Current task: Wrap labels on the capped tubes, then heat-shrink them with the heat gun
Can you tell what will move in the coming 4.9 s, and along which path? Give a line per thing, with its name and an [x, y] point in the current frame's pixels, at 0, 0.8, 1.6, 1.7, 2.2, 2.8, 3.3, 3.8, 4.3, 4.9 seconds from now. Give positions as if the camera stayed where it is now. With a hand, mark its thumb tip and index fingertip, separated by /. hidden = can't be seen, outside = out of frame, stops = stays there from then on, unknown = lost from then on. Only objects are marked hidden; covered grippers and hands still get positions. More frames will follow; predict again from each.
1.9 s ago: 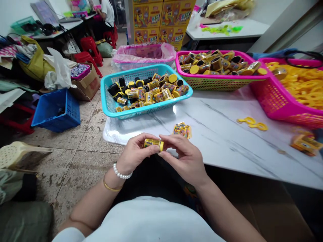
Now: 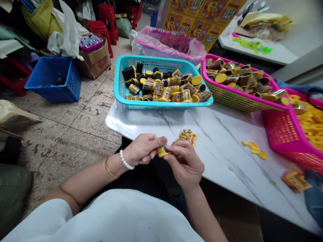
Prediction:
black tube with yellow cap: [163, 151] [196, 82] stops
yellow printed label sleeve: [163, 151] [198, 83] hidden hidden hidden hidden hidden hidden hidden hidden
yellow printed label sleeve: hidden [191, 133] [186, 127] [189, 123] [199, 106] [195, 104] [191, 106] [193, 124] [187, 124] [187, 123]
left hand: [170, 135]/[160, 147] [145, 129]/[143, 131] [184, 134]/[179, 135] [189, 128]/[183, 133] [189, 108]/[185, 111] [192, 110]/[190, 108] [196, 117]/[192, 113] [194, 137]/[187, 135] [193, 129]/[191, 130] [195, 126]/[189, 129]
right hand: [165, 153]/[166, 147] [192, 94]/[196, 78] [190, 135]/[187, 132] [193, 131]/[193, 126] [207, 107]/[198, 122] [194, 115]/[191, 126] [192, 117]/[191, 130] [217, 86]/[210, 96] [154, 79]/[150, 71] [151, 81]/[150, 78]

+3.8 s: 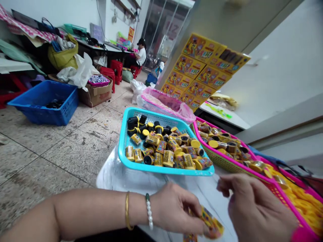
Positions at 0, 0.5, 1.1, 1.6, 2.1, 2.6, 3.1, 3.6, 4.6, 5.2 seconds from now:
yellow printed label sleeve: [211, 221] [196, 206] [196, 204] [194, 203] [193, 203] [190, 200] [192, 203] [189, 206] hidden hidden
handful of black capped tubes: hidden hidden hidden hidden [156, 123] [230, 189] [199, 193] stops
left hand: [212, 237]/[201, 227] [204, 213]/[198, 209] [205, 209]/[196, 207] [197, 203]/[194, 206] [203, 203]/[190, 200] [192, 195]/[188, 198] [191, 195]/[186, 199] [191, 201]/[187, 202] [193, 203]/[186, 200] [193, 205]/[190, 205]
right hand: [228, 175]/[221, 180] [155, 132]/[151, 122] [152, 133]/[150, 128] [152, 134]/[148, 128] [156, 129]/[152, 123] [217, 190]/[215, 179] [236, 187]/[216, 175] [236, 140]/[228, 140] [165, 137]/[167, 135] [220, 147]/[226, 147]

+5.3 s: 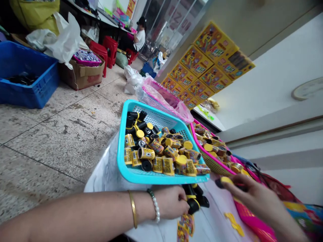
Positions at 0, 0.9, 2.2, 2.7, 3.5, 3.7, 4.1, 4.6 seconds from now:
handful of black capped tubes: [221, 168] [210, 204] stops
handful of black capped tubes: hidden hidden [170, 119] [213, 195] [202, 197] stops
left hand: [187, 210]/[184, 212] [185, 209]/[184, 210] [183, 203]/[183, 207] [182, 204]/[181, 209] [184, 205]/[181, 208] [183, 204]/[181, 207] [185, 208]/[183, 210] [184, 208]/[183, 209]

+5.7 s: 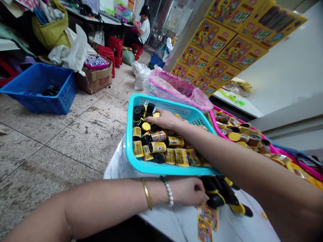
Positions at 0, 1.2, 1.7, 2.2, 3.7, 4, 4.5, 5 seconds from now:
handful of black capped tubes: [155, 116] [277, 209] [251, 210] stops
handful of black capped tubes: hidden hidden hidden hidden [206, 117] [232, 188] [223, 181] [223, 181]
right hand: [144, 118]/[151, 118] [269, 195]/[250, 177] [290, 193]/[247, 166] [218, 140]/[211, 136] [194, 126]/[194, 123] [224, 191]/[228, 184] [263, 170]/[260, 165] [182, 132]/[182, 135]

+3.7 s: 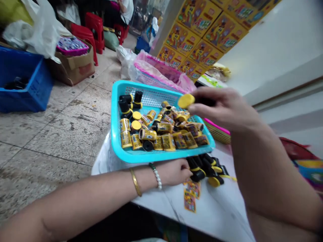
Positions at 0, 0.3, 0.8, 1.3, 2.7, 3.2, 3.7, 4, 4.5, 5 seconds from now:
handful of black capped tubes: [191, 101] [213, 165] [206, 160] stops
black tube with yellow cap: hidden hidden hidden hidden hidden hidden [213, 112] [228, 151] [219, 155] [219, 155]
right hand: [179, 112]/[180, 108] [206, 169]/[209, 162] [237, 146]/[235, 142] [169, 119]/[169, 122] [152, 120]/[155, 113] [163, 110]/[155, 110] [195, 126]/[187, 118] [220, 158]/[216, 149] [221, 123]/[213, 121] [180, 106]/[175, 103]

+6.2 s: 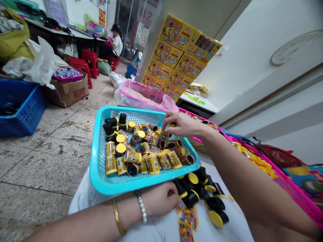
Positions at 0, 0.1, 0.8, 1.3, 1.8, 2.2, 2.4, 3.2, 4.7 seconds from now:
black tube with yellow cap: hidden hidden [159, 128] [179, 154] [211, 194] [211, 194] [211, 194] [211, 194] hidden
right hand: [167, 131]/[163, 131] [168, 136]/[167, 140] [161, 136]/[163, 132] unknown

